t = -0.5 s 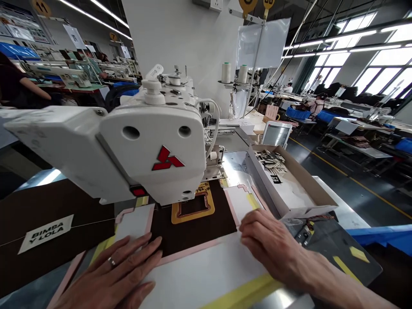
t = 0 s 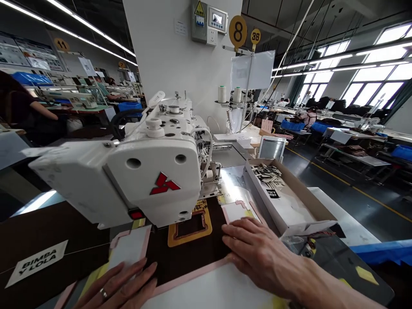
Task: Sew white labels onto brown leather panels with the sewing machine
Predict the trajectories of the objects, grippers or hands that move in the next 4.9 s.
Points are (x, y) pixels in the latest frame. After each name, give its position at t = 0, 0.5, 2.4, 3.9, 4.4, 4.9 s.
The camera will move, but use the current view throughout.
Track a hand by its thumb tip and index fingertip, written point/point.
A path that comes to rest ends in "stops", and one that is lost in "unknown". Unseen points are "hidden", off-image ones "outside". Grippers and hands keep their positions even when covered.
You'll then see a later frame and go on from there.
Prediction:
brown leather panel: (189, 242) (192, 244) (195, 228) (195, 228) (199, 249) (203, 253)
right hand: (231, 256)/(221, 242) (225, 253)/(217, 240) (278, 189)/(280, 186) unknown

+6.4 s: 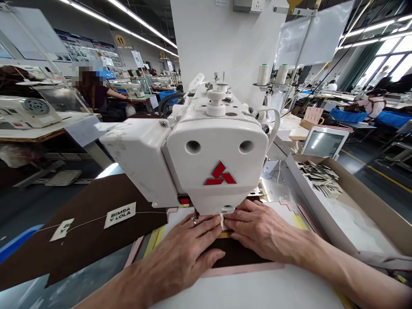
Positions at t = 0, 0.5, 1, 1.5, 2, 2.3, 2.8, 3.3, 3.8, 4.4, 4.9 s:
brown leather panel: (230, 245) (225, 245) (223, 244) (222, 242) (219, 226) (219, 227) (216, 229) (213, 242) (215, 244) (221, 244) (219, 243)
white Bimba y Lola label: (223, 221) (224, 222) (224, 222) (225, 221) (224, 219) (223, 218) (222, 216) (217, 222) (216, 219) (213, 223) (212, 222)
left hand: (217, 252)/(225, 229) (201, 253)/(213, 232) (202, 252)/(213, 228) (202, 248)/(214, 228) (205, 232)/(213, 218) (201, 236)/(210, 219) (192, 245)/(202, 222) (208, 251)/(218, 225) (206, 251)/(221, 228) stops
right hand: (233, 235)/(223, 232) (233, 235)/(227, 236) (232, 237)/(223, 230) (233, 237)/(224, 230) (232, 222)/(225, 222) (231, 224)/(224, 221) (241, 243)/(230, 224) (228, 255)/(217, 238) (224, 252)/(219, 239) (239, 251)/(227, 234) (238, 250)/(227, 236)

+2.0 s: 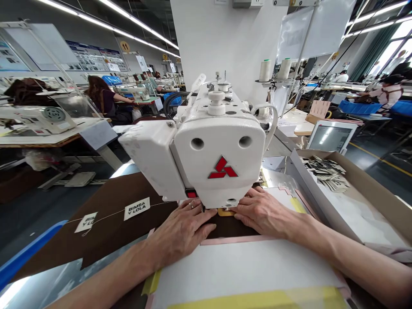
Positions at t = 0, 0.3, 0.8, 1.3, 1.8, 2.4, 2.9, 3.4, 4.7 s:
brown leather panel: (225, 221) (225, 221) (224, 224) (222, 235) (223, 236) (228, 236) (227, 234) (227, 236) (222, 218)
white Bimba y Lola label: (229, 212) (228, 211) (227, 209) (222, 215) (221, 213) (218, 216) (218, 215) (218, 218) (216, 207)
left hand: (211, 224)/(218, 211) (208, 228)/(216, 213) (199, 236)/(208, 215) (215, 241)/(223, 218) (213, 242)/(226, 221) (213, 243)/(227, 221) (212, 242)/(226, 220) (213, 241)/(227, 222) (199, 236)/(209, 213)
right hand: (237, 215)/(230, 215) (236, 217)/(229, 215) (245, 234)/(234, 217) (233, 244)/(223, 230) (230, 242)/(225, 230) (244, 242)/(232, 225) (243, 240)/(232, 228) (245, 239)/(237, 230) (249, 234)/(241, 225)

